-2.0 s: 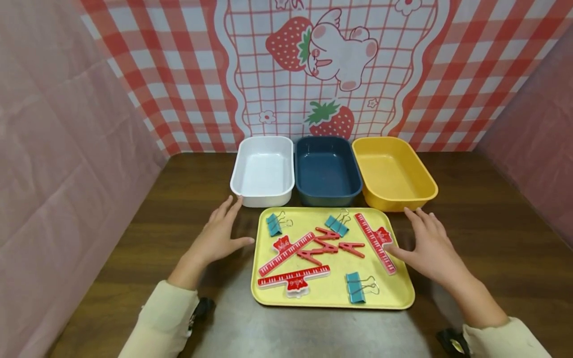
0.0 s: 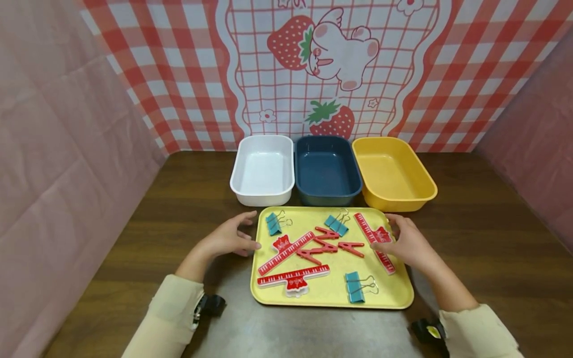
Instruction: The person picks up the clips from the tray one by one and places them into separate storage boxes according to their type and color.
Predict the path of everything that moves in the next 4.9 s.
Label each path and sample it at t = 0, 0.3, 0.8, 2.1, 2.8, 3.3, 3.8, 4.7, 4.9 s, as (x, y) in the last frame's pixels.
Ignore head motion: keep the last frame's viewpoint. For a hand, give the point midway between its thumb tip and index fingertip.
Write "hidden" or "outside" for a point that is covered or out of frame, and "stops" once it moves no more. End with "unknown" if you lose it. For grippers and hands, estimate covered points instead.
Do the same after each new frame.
red piano-key music clip: (376, 242) (376, 242) (374, 243) (373, 237) (374, 230) (377, 227) (384, 218) (389, 210) (389, 208)
right hand: (382, 230) (379, 231) (379, 234) (384, 226) (385, 219) (388, 216) (395, 209) (402, 201) (402, 200)

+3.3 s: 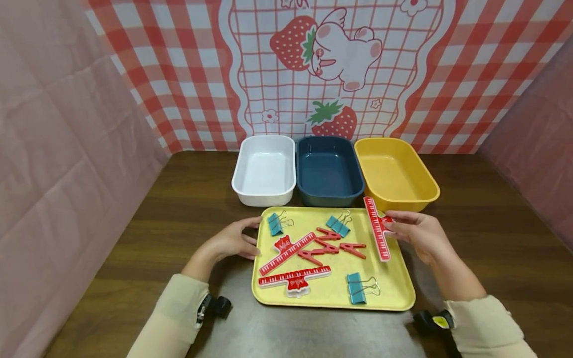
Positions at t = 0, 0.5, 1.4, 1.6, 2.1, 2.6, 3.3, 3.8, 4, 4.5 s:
red piano-key music clip: (379, 228) (386, 219) (391, 211) (392, 209) (391, 202) (393, 197) (395, 192) (396, 186) stops
right hand: (390, 217) (397, 211) (404, 203) (404, 201) (404, 194) (406, 189) (408, 185) (409, 179) stops

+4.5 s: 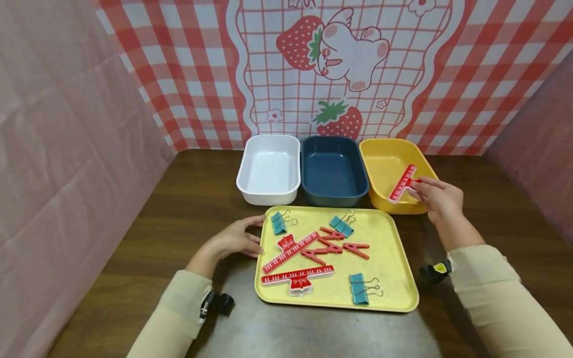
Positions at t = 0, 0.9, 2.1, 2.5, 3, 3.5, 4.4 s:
red piano-key music clip: (404, 184) (402, 181) (391, 182) stops
right hand: (418, 179) (415, 173) (421, 166) (421, 168) (418, 171) (413, 175) (394, 182)

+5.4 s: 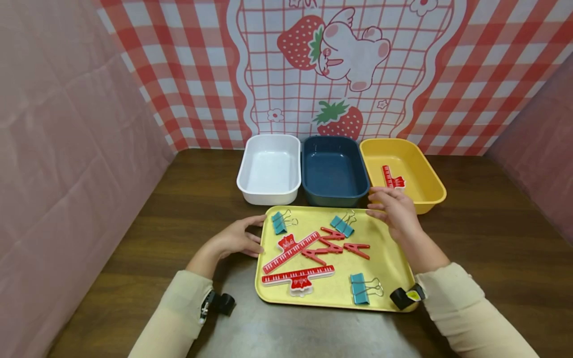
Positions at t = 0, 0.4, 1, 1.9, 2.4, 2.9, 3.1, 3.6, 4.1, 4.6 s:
right hand: (374, 191) (367, 194) (358, 198) (339, 204) (330, 208) (322, 212) (319, 213) (309, 222) (297, 235) (292, 243)

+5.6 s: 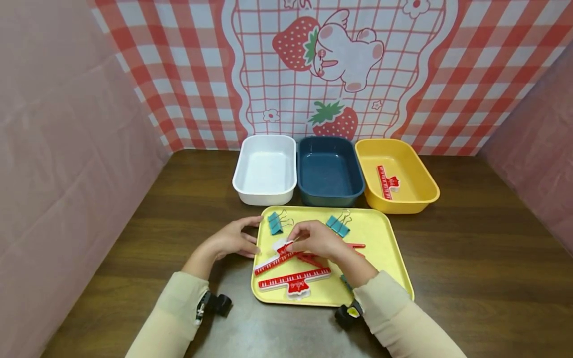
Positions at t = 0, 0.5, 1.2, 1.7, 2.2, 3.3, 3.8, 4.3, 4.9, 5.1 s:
red piano-key music clip: (284, 254) (287, 241) (299, 231) (304, 228) (315, 226) (345, 220) (355, 219) (364, 215) (375, 210) (379, 208)
right hand: (293, 245) (300, 235) (311, 225) (318, 222) (329, 221) (359, 215) (370, 215) (378, 213) (390, 208) (394, 206)

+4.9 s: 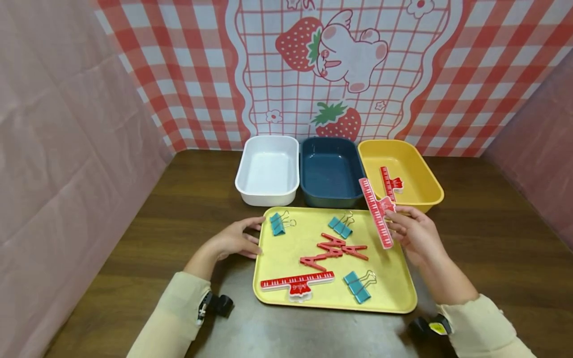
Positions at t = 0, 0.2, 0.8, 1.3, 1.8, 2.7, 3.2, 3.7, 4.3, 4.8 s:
red piano-key music clip: (379, 211) (382, 209) (391, 201) (391, 196) (392, 188) (393, 178) (393, 173) (379, 181) stops
right hand: (393, 209) (398, 207) (406, 202) (405, 194) (406, 188) (406, 177) (404, 171) (402, 169) (418, 168) (412, 170)

